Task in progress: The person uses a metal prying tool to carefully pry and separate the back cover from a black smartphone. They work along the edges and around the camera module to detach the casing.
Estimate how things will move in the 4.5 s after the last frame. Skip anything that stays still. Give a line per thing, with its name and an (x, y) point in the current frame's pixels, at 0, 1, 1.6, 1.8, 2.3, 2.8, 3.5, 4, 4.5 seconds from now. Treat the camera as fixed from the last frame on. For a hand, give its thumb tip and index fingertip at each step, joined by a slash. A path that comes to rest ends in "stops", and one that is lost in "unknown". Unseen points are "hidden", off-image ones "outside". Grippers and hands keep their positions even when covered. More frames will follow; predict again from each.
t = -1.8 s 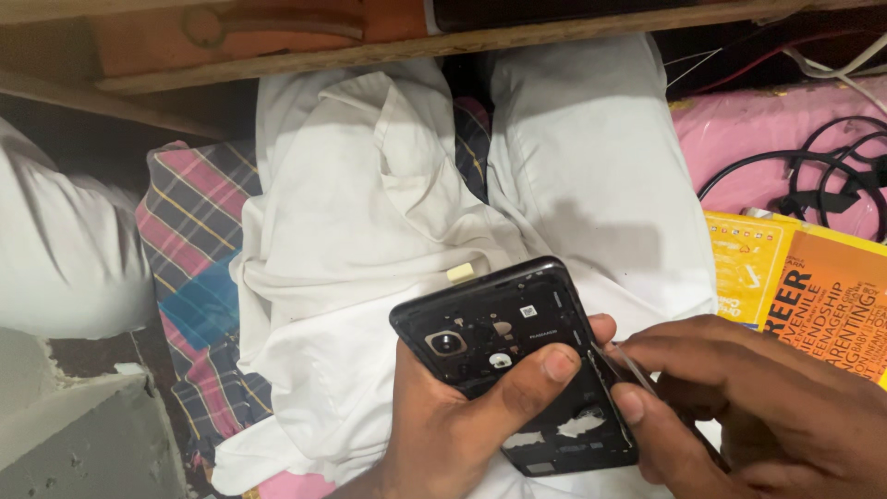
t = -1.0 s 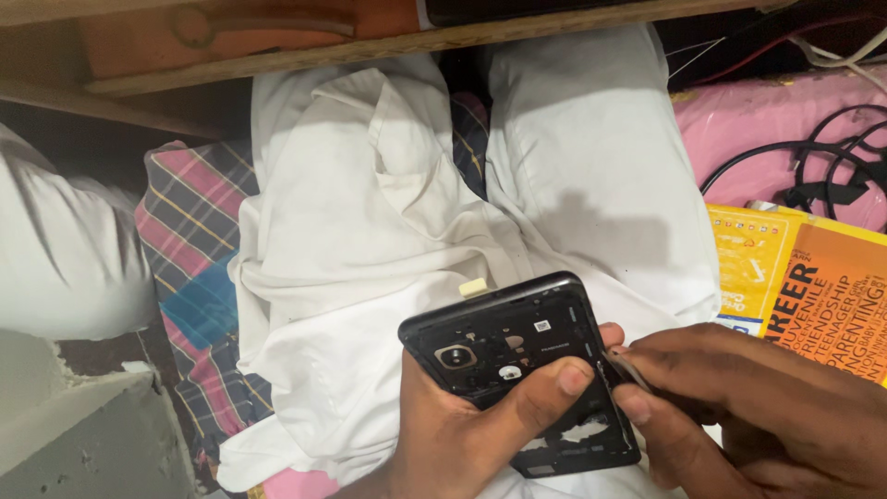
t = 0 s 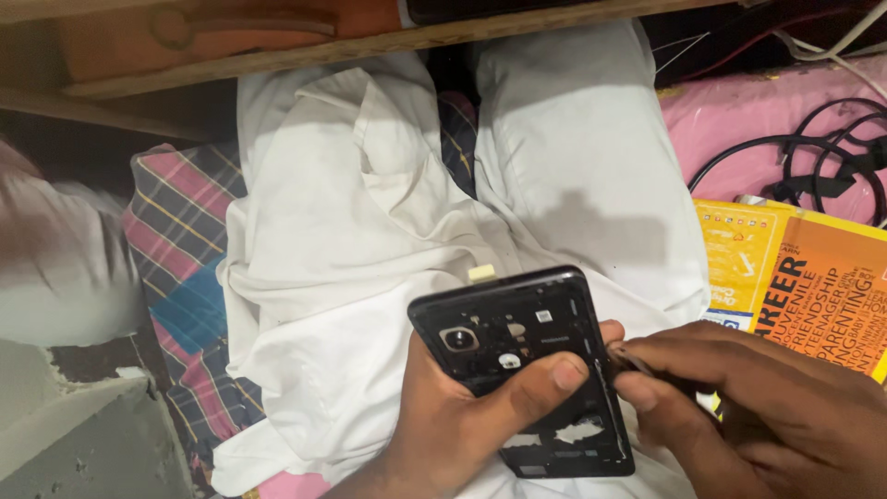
thin metal prying tool: (638, 365) (628, 337) (618, 335) (615, 345) (614, 332) (605, 344) (607, 332) (611, 350) (605, 303)
left hand: (571, 364)/(583, 329) (572, 347)/(587, 325) (566, 348)/(583, 322) (567, 350)/(584, 323) (563, 347)/(577, 328) (559, 344)/(572, 326) (556, 335)/(571, 319) (550, 328)/(563, 311) (552, 332)/(567, 311)
right hand: (627, 371)/(627, 337) (627, 348)/(643, 322) (627, 336)/(639, 310) (627, 339)/(630, 309) (633, 341)/(642, 315) (638, 352)/(618, 317) (631, 346)/(622, 311) (623, 360)/(634, 325) (628, 314)/(633, 288)

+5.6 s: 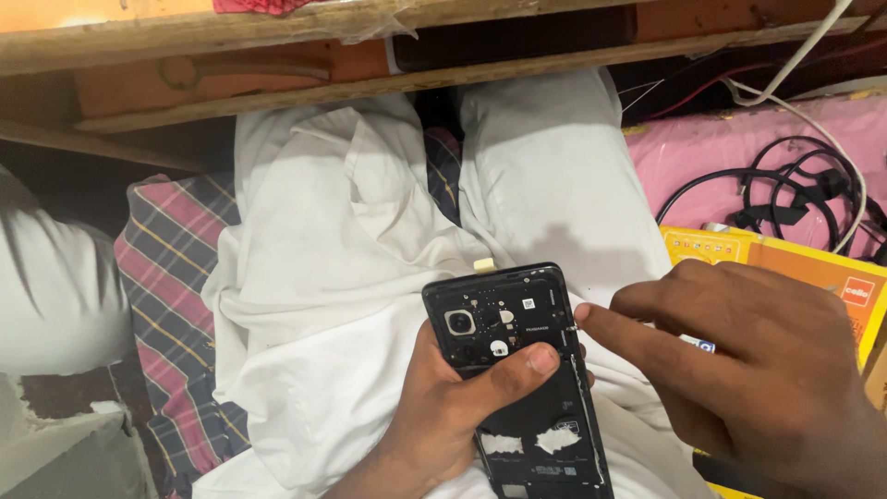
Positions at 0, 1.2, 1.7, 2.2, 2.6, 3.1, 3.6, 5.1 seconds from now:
thin metal prying tool: (575, 327) (590, 319) (589, 327) (594, 326) (593, 333) (604, 336) (599, 327) (630, 323)
left hand: (544, 353)/(560, 331) (553, 356)/(565, 339) (552, 356)/(565, 343) (551, 355)/(563, 345) (553, 358)/(566, 345) (555, 357)/(565, 346) (556, 353)/(565, 346) (564, 356)/(567, 340)
right hand: (636, 355)/(598, 311) (618, 330)/(615, 307) (612, 331)/(607, 307) (617, 335)/(621, 315) (621, 340)/(611, 307) (608, 345)/(629, 318) (627, 336)/(617, 307) (625, 340)/(623, 302)

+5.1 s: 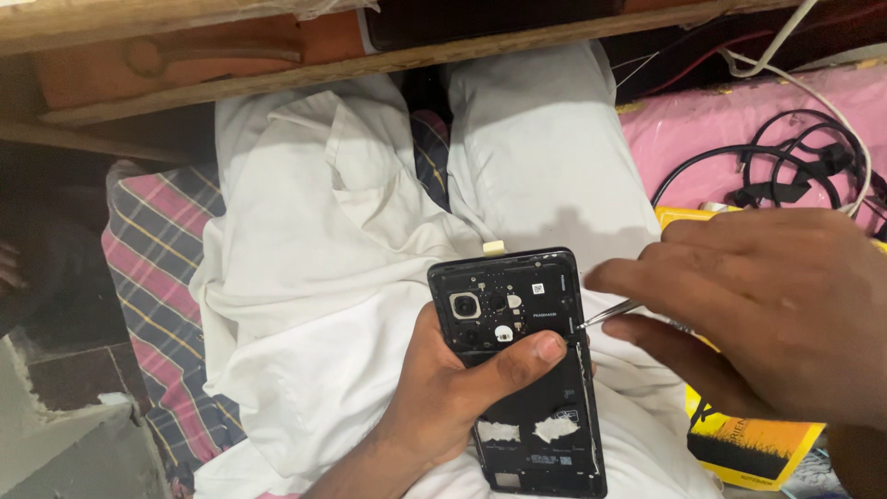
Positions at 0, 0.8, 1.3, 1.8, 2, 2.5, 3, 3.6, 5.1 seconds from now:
black smartphone: (523, 371) (522, 374) (522, 371) (520, 370) (520, 370) (522, 371) (519, 372) (521, 374) (523, 350)
thin metal prying tool: (618, 309) (603, 314) (599, 307) (599, 306) (599, 306) (603, 306) (593, 304) (598, 311) (628, 285)
left hand: (551, 345)/(554, 328) (553, 345)/(561, 330) (553, 341)/(561, 332) (550, 342)/(557, 325) (551, 342)/(557, 329) (550, 341)/(560, 328) (548, 341)/(558, 328) (554, 343)/(561, 328) (549, 298)/(555, 285)
right hand: (614, 326)/(611, 287) (609, 326)/(607, 287) (629, 322)/(619, 291) (613, 317)/(608, 281) (636, 327)/(618, 294) (611, 325)/(610, 286) (613, 318)/(611, 285) (624, 321)/(615, 288) (602, 293)/(592, 284)

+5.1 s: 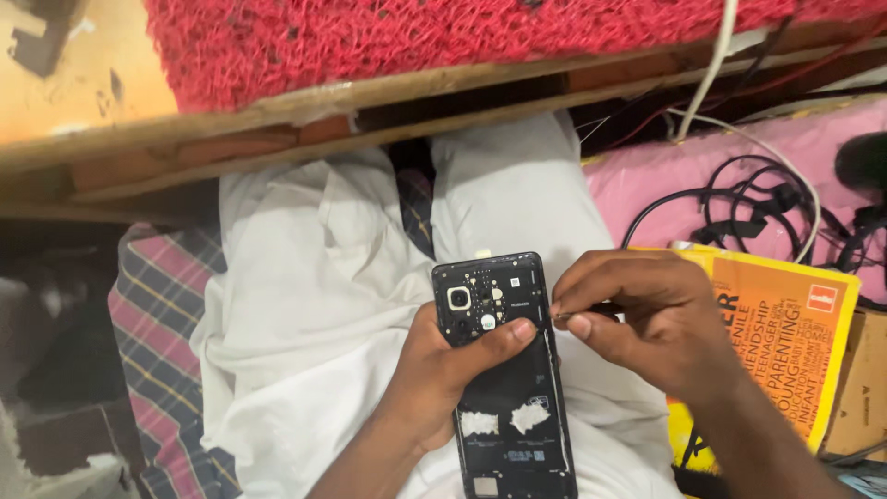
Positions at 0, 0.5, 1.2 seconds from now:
black smartphone: (504, 377) (532, 335) (526, 336)
left hand: (525, 326)/(531, 314) (564, 300)/(565, 290) (555, 297)/(559, 293)
right hand: (573, 319)/(564, 311) (587, 287)/(578, 278) (644, 289)/(623, 265)

